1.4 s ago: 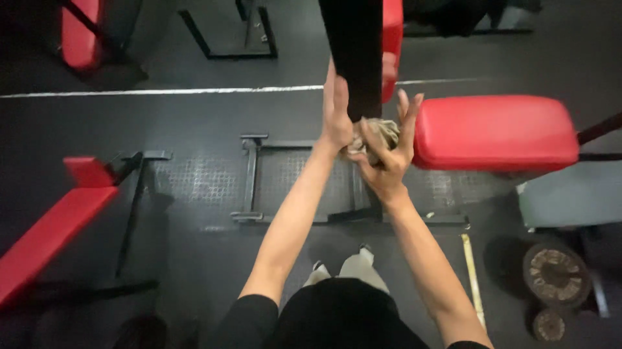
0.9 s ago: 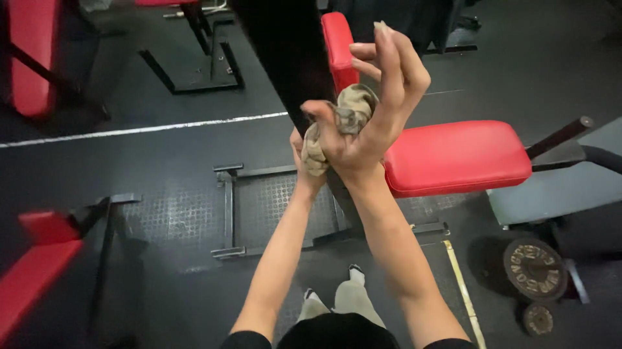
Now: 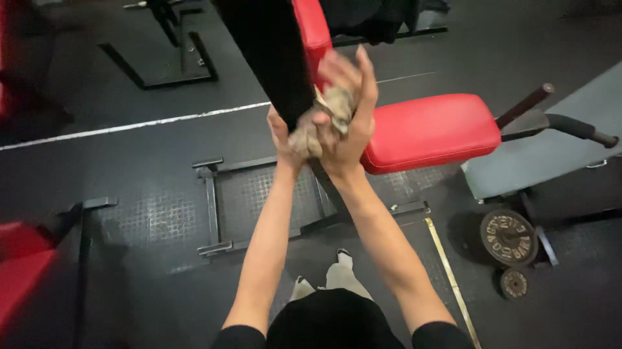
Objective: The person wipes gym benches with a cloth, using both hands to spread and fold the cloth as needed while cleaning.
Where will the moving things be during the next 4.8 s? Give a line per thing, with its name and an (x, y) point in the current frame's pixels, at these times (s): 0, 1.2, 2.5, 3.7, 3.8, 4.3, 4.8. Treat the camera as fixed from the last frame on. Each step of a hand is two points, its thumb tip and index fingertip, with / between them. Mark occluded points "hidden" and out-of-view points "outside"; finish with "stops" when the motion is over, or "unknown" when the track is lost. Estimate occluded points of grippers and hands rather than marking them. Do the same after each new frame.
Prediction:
crumpled beige cloth: (322, 122) (337, 143) (331, 139) (312, 117) (317, 126) (335, 167) (311, 73)
left hand: (287, 123)/(288, 99) (281, 103)/(306, 89) (300, 109)/(292, 88) (297, 93)/(292, 76) (301, 97)/(285, 76) (297, 124)/(303, 101) (303, 119)/(292, 91)
right hand: (310, 121)/(364, 59) (324, 146)/(341, 121) (312, 122)/(330, 98) (278, 97)/(316, 53) (287, 106)/(321, 66) (317, 153)/(337, 128) (326, 77)/(336, 62)

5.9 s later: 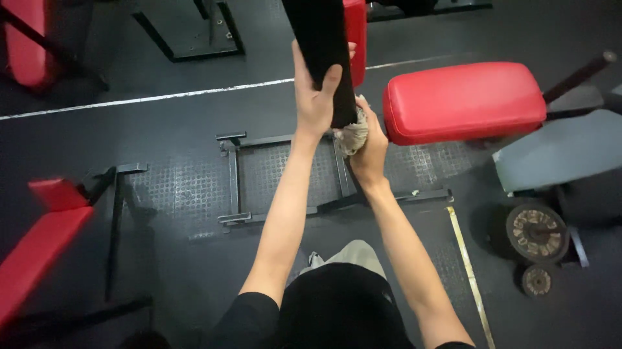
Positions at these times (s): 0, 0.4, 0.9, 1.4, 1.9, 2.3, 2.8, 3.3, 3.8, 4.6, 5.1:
crumpled beige cloth: (353, 134) (456, 101) (406, 85) (399, 125) (438, 90) (504, 74) (412, 93) (480, 82) (496, 92) (432, 77) (422, 122)
left hand: (340, 64)/(317, 30) (334, 74)/(321, 38) (327, 71)/(307, 28) (333, 77)/(311, 29) (428, 97)/(409, 87) (390, 61)/(416, 72) (368, 67)/(408, 74) (386, 62)/(411, 75) (379, 67)/(411, 74) (379, 69)/(406, 63) (406, 146)/(409, 110)
right hand: (339, 129)/(360, 101) (415, 103)/(479, 74) (377, 92)/(406, 57) (420, 142)/(425, 109) (432, 116)/(448, 78) (480, 93)/(488, 69) (405, 108)/(411, 79) (447, 89)/(472, 60) (477, 97)/(487, 72) (399, 86)/(402, 69) (388, 152)/(396, 135)

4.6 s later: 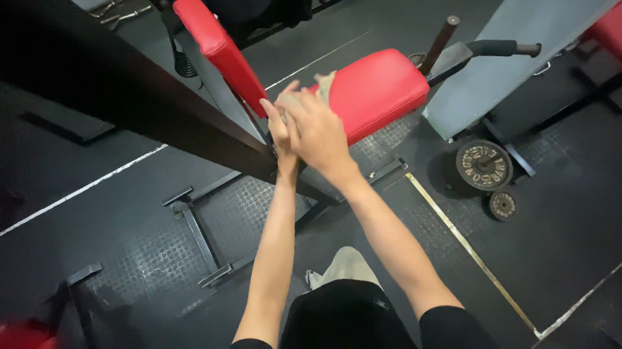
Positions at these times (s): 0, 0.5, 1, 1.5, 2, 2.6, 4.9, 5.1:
crumpled beige cloth: (316, 95) (326, 137) (292, 285) (236, 316) (169, 290) (120, 336) outside outside
left hand: (268, 103)/(294, 85) (322, 166)/(311, 130) (283, 278)/(274, 267) (235, 307)/(225, 303) (155, 306)/(134, 313) outside outside outside
right hand: (291, 114)/(287, 98) (310, 175)/(310, 158) (288, 261)/(278, 247) (252, 310)/(226, 298) (186, 261)/(183, 268) (91, 330)/(98, 329) outside outside

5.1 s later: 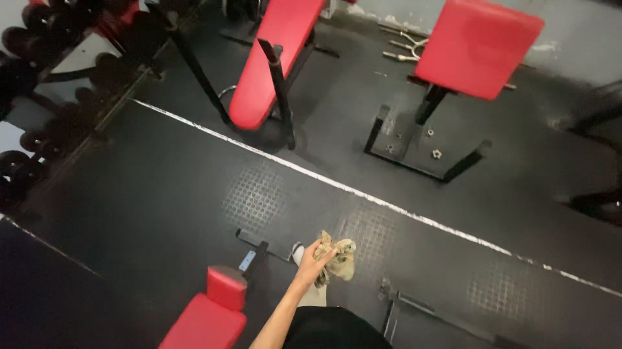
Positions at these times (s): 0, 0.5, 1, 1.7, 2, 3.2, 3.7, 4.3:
crumpled beige cloth: (336, 258) (292, 200) (300, 133) (252, 36) (250, 53) (261, 69) (260, 69) (223, 32)
left hand: (334, 250)/(325, 240) (293, 190)/(297, 190) (274, 155)/(277, 156) (233, 83)/(239, 87) (229, 61)/(234, 67) (283, 58)/(293, 73) (269, 56)/(277, 65) (217, 25)/(232, 31)
right hand: (470, 308)/(474, 273) (295, 214)/(295, 185) (321, 110)/(306, 115) (251, 38)/(259, 28) (251, 49)/(256, 47) (282, 58)/(293, 69) (276, 73)/(276, 73) (221, 39)/(231, 47)

